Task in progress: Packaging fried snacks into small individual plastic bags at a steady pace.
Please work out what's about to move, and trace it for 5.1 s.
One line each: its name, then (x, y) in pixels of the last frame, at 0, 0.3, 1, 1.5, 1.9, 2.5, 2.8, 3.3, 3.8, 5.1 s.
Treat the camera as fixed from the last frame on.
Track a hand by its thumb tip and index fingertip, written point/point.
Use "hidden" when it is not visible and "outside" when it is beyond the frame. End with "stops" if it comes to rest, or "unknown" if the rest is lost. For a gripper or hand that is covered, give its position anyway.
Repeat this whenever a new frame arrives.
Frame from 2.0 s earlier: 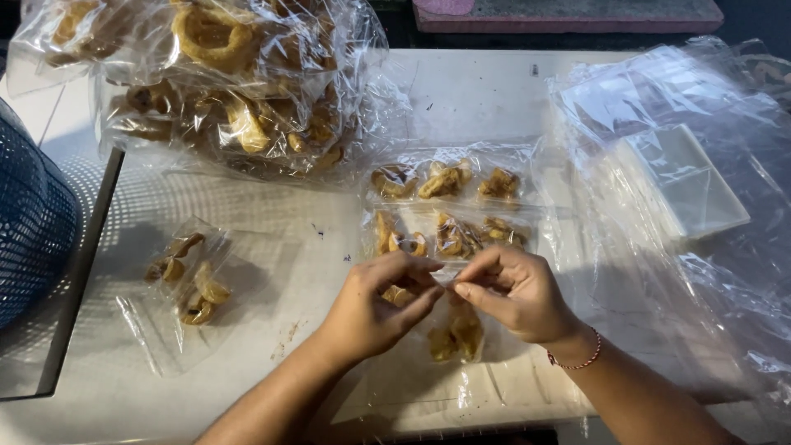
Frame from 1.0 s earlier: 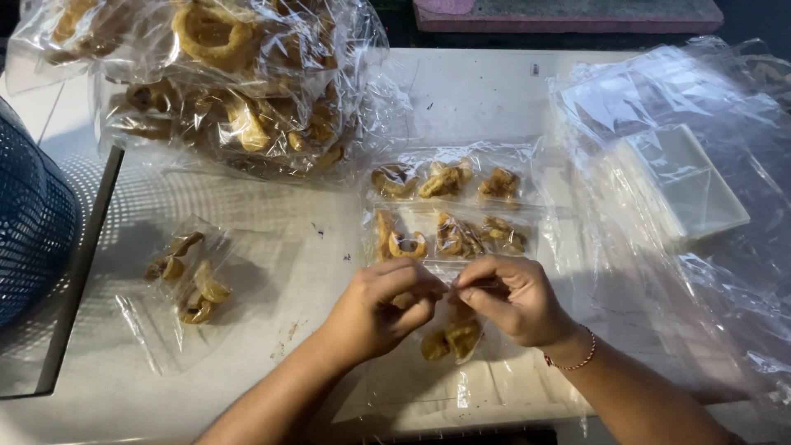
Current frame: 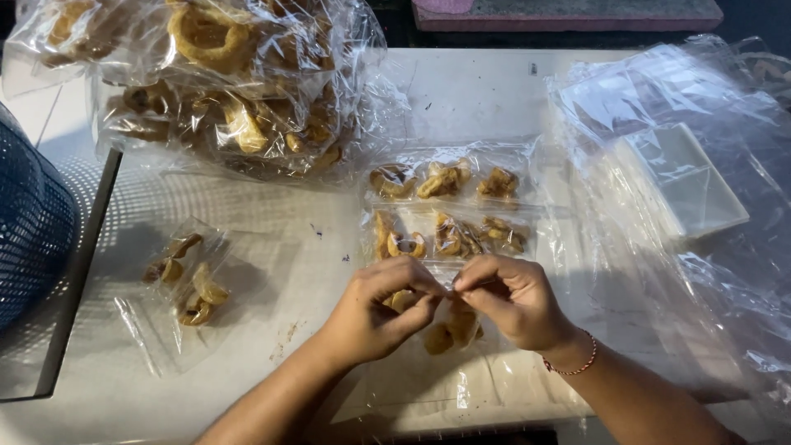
left hand: (438, 293)/(443, 297) (439, 298)/(437, 297) (438, 295)/(439, 295) (436, 291)/(443, 289) (442, 301)/(444, 300) (436, 297)/(436, 291) (432, 300)/(433, 291) (440, 300)/(441, 287) (435, 292)/(429, 289) (433, 297)/(426, 299)
right hand: (462, 293)/(459, 288) (455, 298)/(452, 286) (452, 292)/(449, 292) (457, 293)/(455, 288) (455, 297)/(452, 301) (454, 292)/(450, 291) (453, 294)/(449, 289) (448, 301)/(440, 289) (452, 287)/(454, 295) (451, 284)/(450, 297)

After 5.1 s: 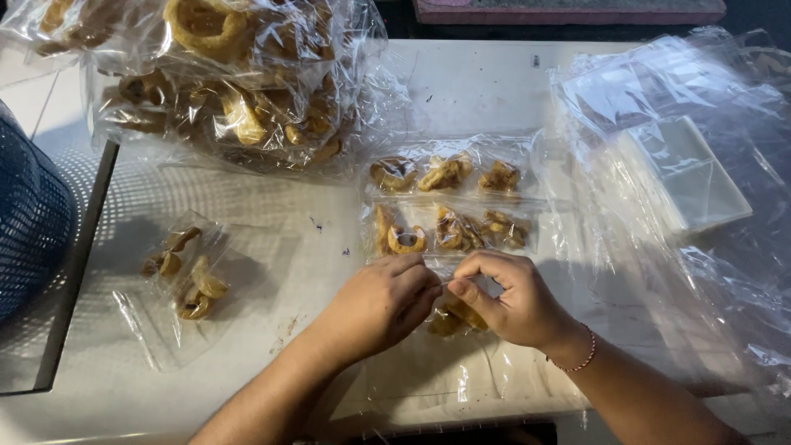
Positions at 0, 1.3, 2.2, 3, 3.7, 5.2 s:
small clear bag of fried snacks: (455, 313) (481, 281) outside outside (516, 410) (516, 281)
large clear bag holding rows of snack packets: (450, 247) (450, 247) (457, 262) (455, 268) (453, 280) (466, 263)
left hand: (434, 291)/(426, 292) (424, 291)/(427, 252) (469, 346)/(479, 330) (472, 329)/(472, 322) (474, 326)/(470, 315) (474, 338)/(489, 324)
right hand: (452, 278)/(450, 291) (496, 282)/(479, 253) (680, 407)/(631, 397) outside (540, 388)/(519, 353) (542, 300)/(534, 255)

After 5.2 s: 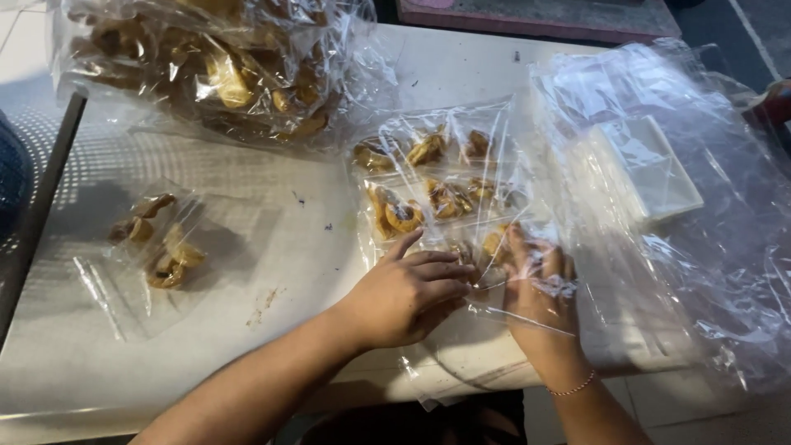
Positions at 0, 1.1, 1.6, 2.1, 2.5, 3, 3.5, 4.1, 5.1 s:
small clear bag of fried snacks: (503, 245) (510, 264) (510, 264) (510, 264) hidden hidden hidden hidden hidden
small clear bag of fried snacks: (140, 221) (140, 221) (203, 202) (290, 174) (432, 230) (446, 275) (431, 270) (438, 257) (441, 281)
large clear bag holding rows of snack packets: (451, 239) (444, 233) (438, 242) (435, 231) stops
left hand: (459, 305)/(474, 293) (384, 233)/(382, 204) (231, 229)/(186, 181) (309, 162)/(327, 151) (419, 250)/(418, 219) (442, 275)/(444, 189) (432, 245)/(414, 241) (437, 264)/(424, 247) (431, 228)/(433, 215)
right hand: (520, 277)/(516, 231) (491, 193)/(506, 147) (473, 209)/(500, 178) (466, 221)/(461, 190) (445, 251)/(432, 224) (434, 262)/(429, 265) (438, 263)/(441, 199) (441, 235)/(447, 201) (451, 232)/(444, 221)

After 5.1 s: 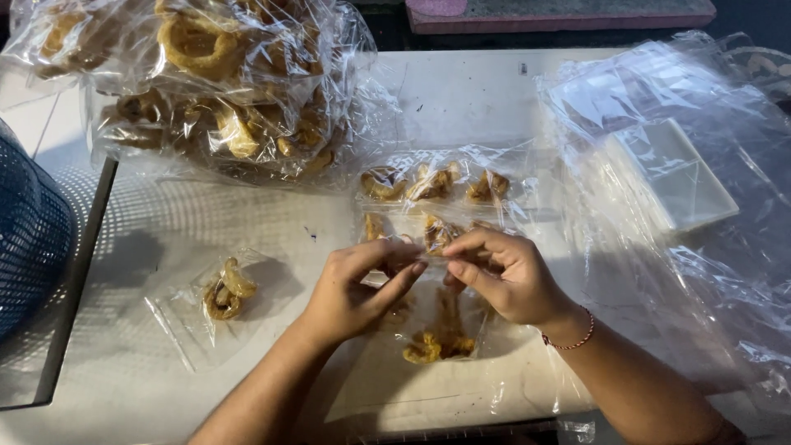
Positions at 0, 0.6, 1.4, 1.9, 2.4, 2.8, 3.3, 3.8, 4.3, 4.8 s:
small clear bag of fried snacks: (439, 324) (439, 328) (440, 321) (441, 324) (434, 322) (432, 314) (429, 311) (436, 309) (440, 312) (442, 315)
left hand: (428, 268)/(429, 255) (419, 271)/(422, 268) (416, 266)/(423, 267) (420, 276)/(422, 278) (415, 271)/(417, 265) (414, 269)/(418, 270) (416, 274)/(414, 276) (416, 274)/(417, 279) (420, 274)/(419, 272) (424, 292)/(421, 288)
right hand: (453, 265)/(445, 254) (448, 265)/(446, 262) (456, 265)/(455, 258) (458, 271)/(461, 267) (454, 260)/(453, 255) (450, 270)/(455, 266) (453, 263)/(451, 258) (456, 267)/(457, 267) (454, 270)/(448, 260) (450, 267)/(450, 273)

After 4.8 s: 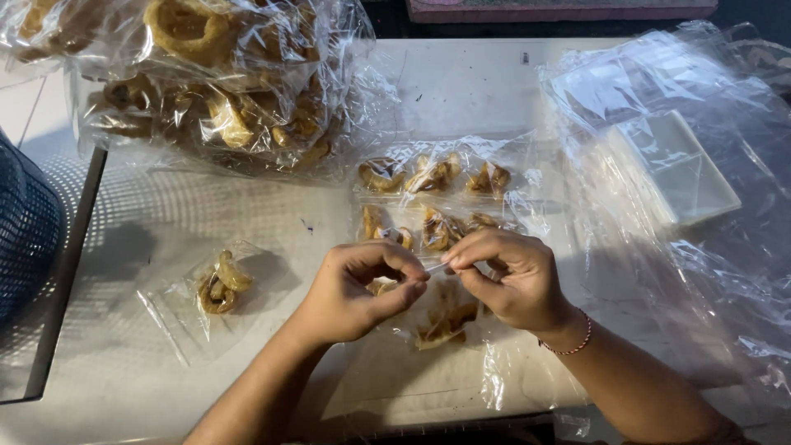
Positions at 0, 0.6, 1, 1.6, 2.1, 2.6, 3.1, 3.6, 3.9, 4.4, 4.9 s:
small clear bag of fried snacks: (444, 311) (444, 312) (437, 310) (436, 311) (433, 309) (432, 304) (432, 296) (431, 307) (429, 299) stops
right hand: (450, 261)/(451, 267) (447, 269)/(444, 264) (448, 278)/(444, 282) (446, 268)/(443, 279) (447, 273)/(446, 272) (446, 270)/(442, 267) (446, 274)/(441, 282) (441, 276)/(437, 275) (441, 282)/(434, 281) (443, 273)/(439, 278) (449, 267)/(440, 266)

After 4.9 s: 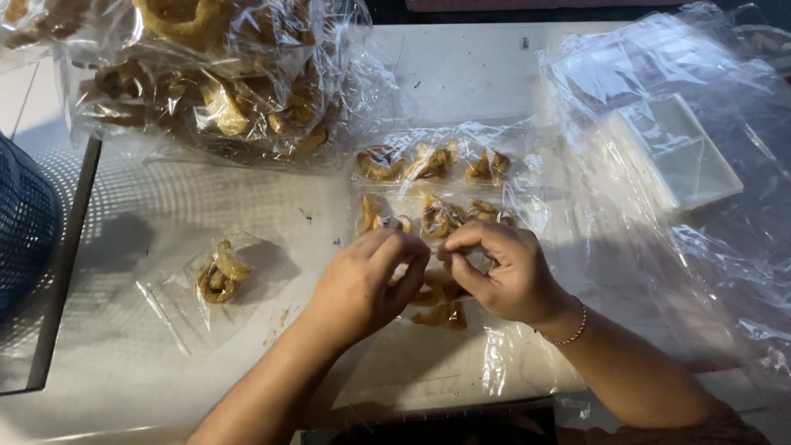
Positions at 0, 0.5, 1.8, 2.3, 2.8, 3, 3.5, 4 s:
small clear bag of fried snacks: (435, 282) (452, 275) outside (485, 421) (483, 350) (437, 275) (434, 282) (421, 292)
large clear bag holding rows of snack packets: (441, 240) (441, 240) (447, 266) (458, 270) (453, 281) (455, 267) (457, 271) (467, 278)
left hand: (423, 262)/(423, 255) (413, 260)/(407, 257) (443, 370)/(435, 365) (505, 400)/(487, 391) (503, 433)/(494, 417) outside/(488, 429) (454, 396)/(424, 291) (323, 294)/(280, 249)
right hand: (451, 253)/(443, 251) (442, 283)/(424, 252) outside/(452, 399) (498, 410)/(481, 396) (484, 387)/(485, 297) (449, 296)/(452, 241) (437, 340)/(443, 265) outside

